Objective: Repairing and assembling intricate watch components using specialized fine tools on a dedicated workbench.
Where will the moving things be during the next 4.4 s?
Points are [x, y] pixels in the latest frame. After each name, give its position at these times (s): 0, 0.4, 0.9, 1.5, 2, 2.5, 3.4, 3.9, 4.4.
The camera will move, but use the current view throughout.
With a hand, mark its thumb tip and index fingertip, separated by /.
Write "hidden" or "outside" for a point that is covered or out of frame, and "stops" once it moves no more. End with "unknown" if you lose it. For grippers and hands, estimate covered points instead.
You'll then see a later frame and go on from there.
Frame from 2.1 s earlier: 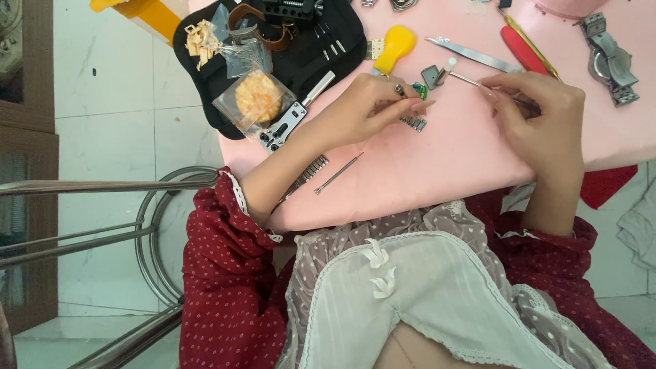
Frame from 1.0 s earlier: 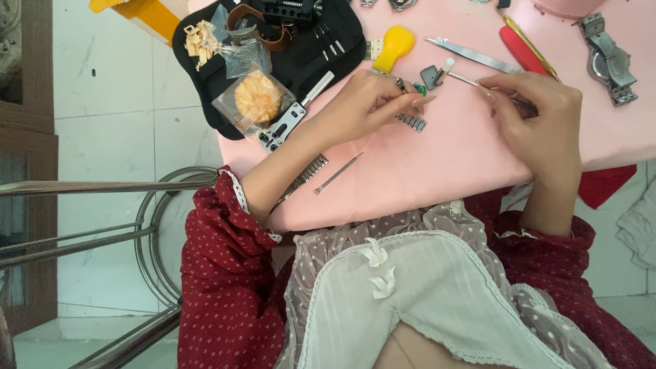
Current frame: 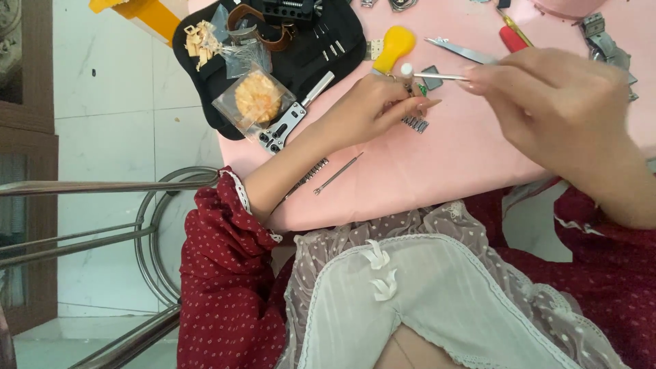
small watchmaker's hammer: [459, 78] [464, 94] [465, 89] [454, 97] [466, 98] [467, 99] [472, 75] [455, 99] [460, 99]
thin metal pin punch: [409, 89] [410, 93] [412, 99] hidden hidden [414, 102] stops
left hand: [424, 103]/[422, 115] [426, 109]/[429, 113] [426, 110]/[426, 117] [427, 110]/[430, 115] [427, 115]/[433, 115] stops
right hand: [481, 67]/[474, 79] [500, 92]/[481, 90] [485, 84]/[483, 89] [472, 97]/[468, 91] [486, 103]/[481, 90] [480, 100]/[483, 91] [496, 76]/[490, 74] [477, 98]/[468, 98] [474, 105]/[476, 102]

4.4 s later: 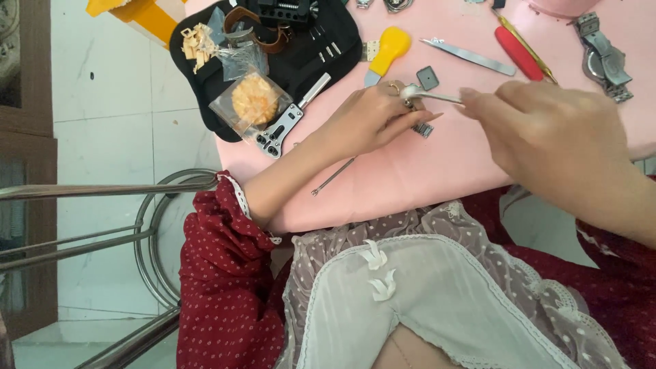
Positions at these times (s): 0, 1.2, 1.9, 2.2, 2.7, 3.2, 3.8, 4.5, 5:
small watchmaker's hammer: [456, 99] [462, 78] stops
steel link watch band: [421, 128] [420, 128] [415, 125] [408, 131] [409, 132] [399, 132] [387, 132] [397, 143] [402, 127]
thin metal pin punch: [409, 104] [417, 104] [445, 95] [475, 91] [467, 93] [462, 94] stops
left hand: [428, 117]/[424, 120] [429, 116]/[407, 119] [406, 144]/[435, 101] [408, 133]/[421, 118] [406, 131]/[411, 122] [386, 111]/[396, 111] [385, 141]/[375, 121] [379, 141]/[392, 123] [397, 128]/[391, 125]
right hand: [469, 105]/[472, 102] [430, 117]/[431, 81] [441, 105]/[446, 95] [464, 89]/[471, 83] [456, 92]/[466, 89] [452, 92]/[462, 91] [447, 94]/[463, 101] stops

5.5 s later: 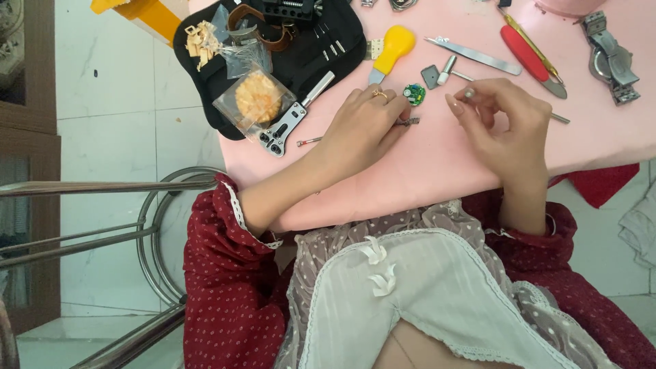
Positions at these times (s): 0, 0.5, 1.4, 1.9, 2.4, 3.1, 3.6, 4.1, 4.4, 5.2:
thin metal pin punch: [464, 96] [453, 117] stops
left hand: [403, 126]/[399, 122] [408, 130]/[408, 119] [411, 127]/[411, 118] stops
right hand: [453, 96]/[466, 97] [436, 114]/[441, 112] [435, 115]/[439, 113] [439, 113]/[441, 112] [436, 114]/[439, 113] stops

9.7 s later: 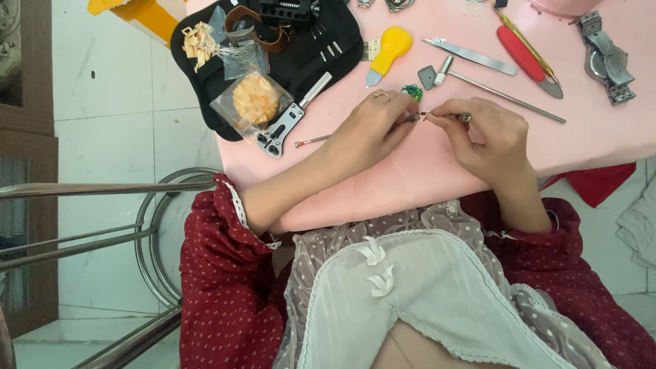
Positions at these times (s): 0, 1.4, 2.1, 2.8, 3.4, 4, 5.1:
thin metal pin punch: [448, 116] [455, 120] [453, 119] [452, 122] [432, 111] [431, 99] [446, 110]
left hand: [409, 125]/[415, 113] [412, 130]/[411, 124] [411, 134]/[414, 122] [411, 132]/[414, 123] [412, 130]/[413, 125] stops
right hand: [435, 114]/[438, 112] [437, 116]/[444, 116] [435, 115]/[441, 113] [435, 118]/[440, 117] [423, 111]/[427, 111] [420, 105]/[435, 111] [432, 114]/[438, 112]

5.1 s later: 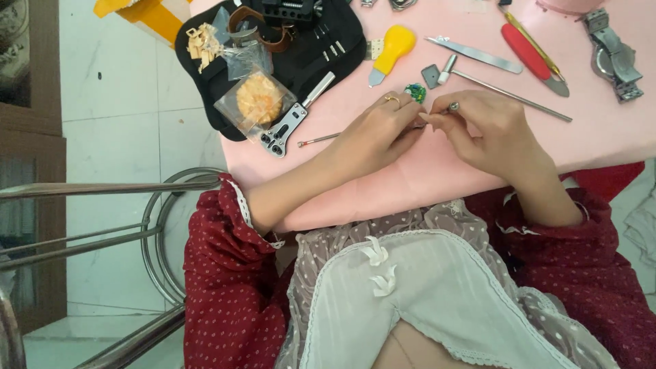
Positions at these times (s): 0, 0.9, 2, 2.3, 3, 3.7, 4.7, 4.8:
thin metal pin punch: [445, 111] [444, 125] [435, 124] stops
left hand: [419, 130]/[411, 129] [425, 130]/[436, 122] [427, 130]/[431, 122] stops
right hand: [431, 115]/[437, 112] [423, 132]/[437, 112] [505, 74]/[526, 65] [500, 78]/[522, 65] [489, 92]/[512, 91] [502, 85]/[514, 91] stops

